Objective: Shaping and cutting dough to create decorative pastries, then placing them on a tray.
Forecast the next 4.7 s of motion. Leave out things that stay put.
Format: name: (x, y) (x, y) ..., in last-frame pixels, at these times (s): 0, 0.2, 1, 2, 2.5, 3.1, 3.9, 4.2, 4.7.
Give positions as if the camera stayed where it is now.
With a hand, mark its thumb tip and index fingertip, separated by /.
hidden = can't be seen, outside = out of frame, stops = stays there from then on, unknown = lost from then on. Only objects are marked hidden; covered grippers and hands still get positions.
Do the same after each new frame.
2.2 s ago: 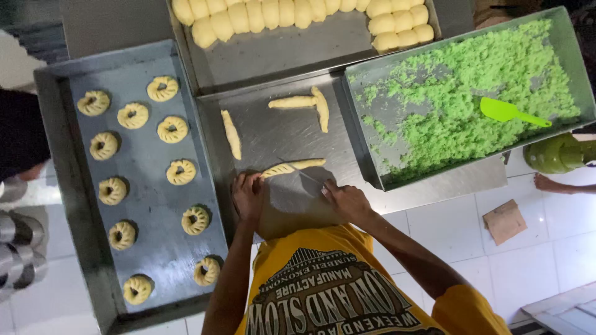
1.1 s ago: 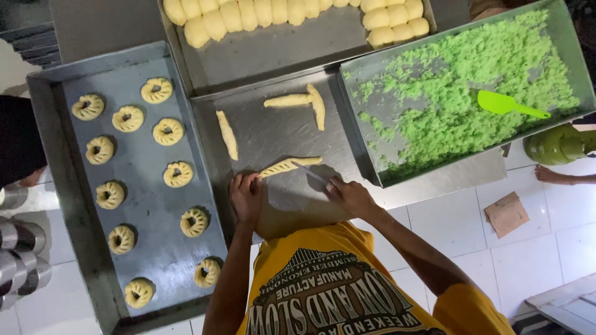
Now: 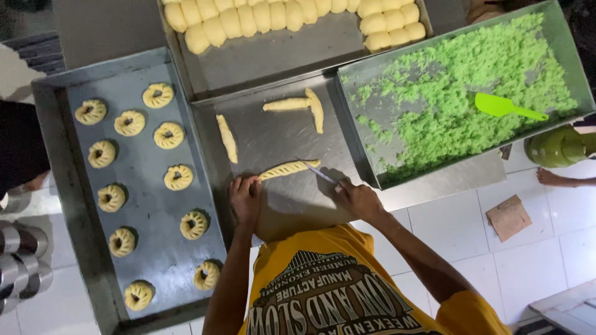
steel knife: (323, 176) (338, 182) (346, 138) (336, 119) stops
strip of yellow dough: (289, 168) (288, 168) (290, 168) (298, 178) (297, 178) (296, 182) (294, 187) (300, 194) (298, 193)
left hand: (258, 181)/(255, 178) (258, 181)/(255, 177) (260, 183)/(258, 178) (277, 207)/(255, 190) (272, 204)/(248, 186) (260, 195)/(255, 193) (245, 198)/(254, 191) (269, 181)/(274, 183) (286, 169)/(291, 175)
right hand: (338, 191)/(343, 182) (346, 195)/(345, 179) (348, 162)/(344, 143) (332, 197)/(342, 172) (332, 190)/(346, 166) (337, 184)/(339, 180) (339, 164)/(333, 164) (315, 165)/(311, 166) (293, 175)/(292, 172)

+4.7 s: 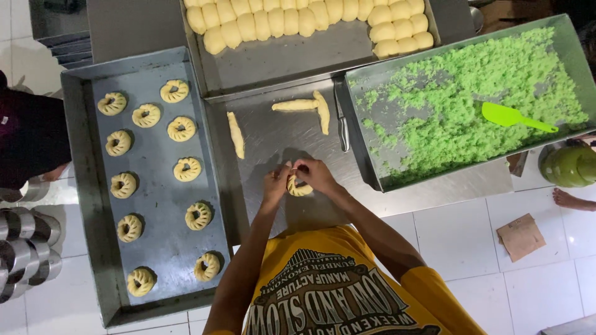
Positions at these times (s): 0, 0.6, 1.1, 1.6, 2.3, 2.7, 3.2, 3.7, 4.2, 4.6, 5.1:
strip of yellow dough: (299, 188) (302, 185) (301, 186) (300, 183) (306, 184) (294, 184) (195, 164) (151, 160) (142, 158) stops
left hand: (289, 164)/(294, 171) (292, 173)/(292, 174) (293, 169)/(292, 170) (291, 167)/(292, 172) (302, 182)/(298, 177) (284, 172)/(285, 174) (179, 155)/(182, 159) (131, 152)/(138, 155) (126, 145)/(123, 148) (118, 145)/(102, 140) (201, 151)/(193, 126)
right hand: (295, 170)/(294, 167) (297, 168)/(298, 168) (297, 170)/(298, 162) (299, 173)/(296, 162) (305, 172)/(303, 160) (296, 169)/(289, 160) (188, 146)/(182, 143) (146, 147)/(141, 145) (137, 144)/(136, 145) (160, 144)/(151, 135) (237, 145)/(238, 137)

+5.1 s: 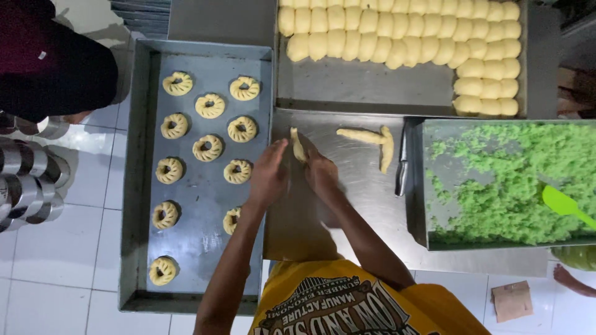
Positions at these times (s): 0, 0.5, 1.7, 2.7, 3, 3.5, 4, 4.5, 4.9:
steel knife: (402, 163) (402, 163) (402, 163) (402, 163) (402, 163) (394, 195) (334, 208) stops
strip of yellow dough: (298, 146) (344, 199) (336, 190) (333, 191) stops
left hand: (281, 167)/(285, 142) (340, 212)/(339, 203) (341, 210)/(340, 183) (308, 199)/(314, 191) (308, 200)/(308, 192) (302, 196)/(302, 187) (307, 198)/(304, 191) stops
right hand: (306, 163)/(309, 155) (359, 208)/(355, 199) (345, 207)/(348, 185) (375, 205)/(373, 195) (397, 189)/(405, 175) (385, 219)/(405, 210) (351, 233)/(352, 214) (344, 234)/(341, 210) (348, 232)/(344, 210)

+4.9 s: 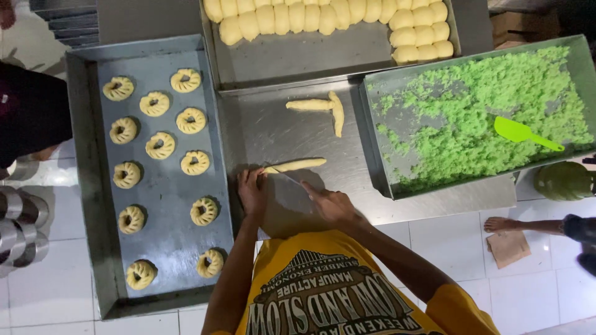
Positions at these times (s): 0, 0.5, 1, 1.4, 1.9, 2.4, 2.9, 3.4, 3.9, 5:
steel knife: (294, 181) (297, 177) (301, 177) (305, 178) (311, 177) (313, 178) (317, 175) (326, 175) (325, 175) (362, 135)
left hand: (265, 174)/(261, 169) (262, 174)/(260, 170) (275, 176)/(255, 157) (283, 173)/(273, 160) (282, 173)/(277, 162) (284, 170)/(278, 161) (294, 171)/(285, 158) (296, 168)/(291, 157) (299, 169)/(295, 160) (268, 176)/(264, 166)
right hand: (312, 199)/(303, 179) (316, 196)/(308, 176) (319, 195)/(312, 176) (322, 200)/(313, 176) (325, 198)/(318, 178) (329, 196)/(321, 177) (333, 197)/(327, 176) (339, 194)/(335, 175) (342, 199)/(336, 177) (333, 173)/(328, 158)

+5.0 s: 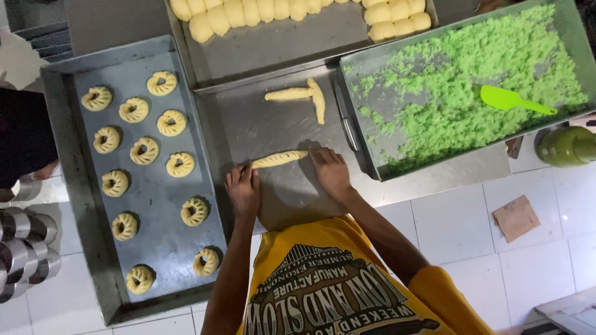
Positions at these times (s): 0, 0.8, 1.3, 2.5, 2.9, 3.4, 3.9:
strip of yellow dough: (278, 158) (295, 171) (295, 172) (295, 174) (297, 189) (300, 183) (301, 180)
left hand: (255, 173)/(249, 164) (259, 192)/(259, 182) (274, 194)/(252, 171) (259, 179)/(256, 182) (258, 177)/(262, 177) (290, 162)/(292, 168) (290, 165)/(295, 168)
right hand: (320, 164)/(313, 149) (340, 185)/(333, 173) (325, 185)/(337, 158) (336, 167)/(339, 166) (325, 160)/(323, 161) (294, 163)/(295, 164) (294, 164)/(293, 165)

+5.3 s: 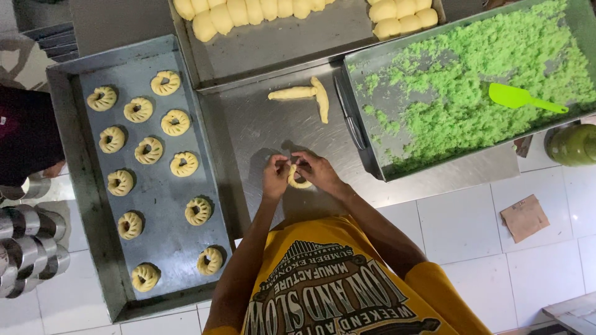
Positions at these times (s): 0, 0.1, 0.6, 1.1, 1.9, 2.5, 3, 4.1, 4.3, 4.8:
strip of yellow dough: (299, 178) (299, 177) (299, 176) (301, 177) (222, 193) (164, 197) (148, 193) stops
strip of yellow dough: (292, 93) (292, 93) (292, 93) (292, 93) (292, 93) (292, 93) (292, 93) (292, 93) (288, 91) (270, 131)
left hand: (288, 164)/(288, 158) (288, 164)/(287, 161) (290, 162)/(289, 160) (297, 174)/(293, 170) (197, 186)/(203, 183) (145, 203)/(146, 196) (130, 197)/(125, 193) (168, 195)/(143, 187) (157, 192)/(130, 183) (257, 171)/(227, 149)
right hand: (297, 170)/(294, 154) (297, 169)/(294, 152) (299, 167)/(296, 150) (303, 166)/(298, 150) (213, 177)/(203, 173) (154, 187)/(149, 187) (130, 181)/(136, 180) (211, 146)/(210, 143) (279, 105)/(271, 87) (266, 138)/(264, 127)

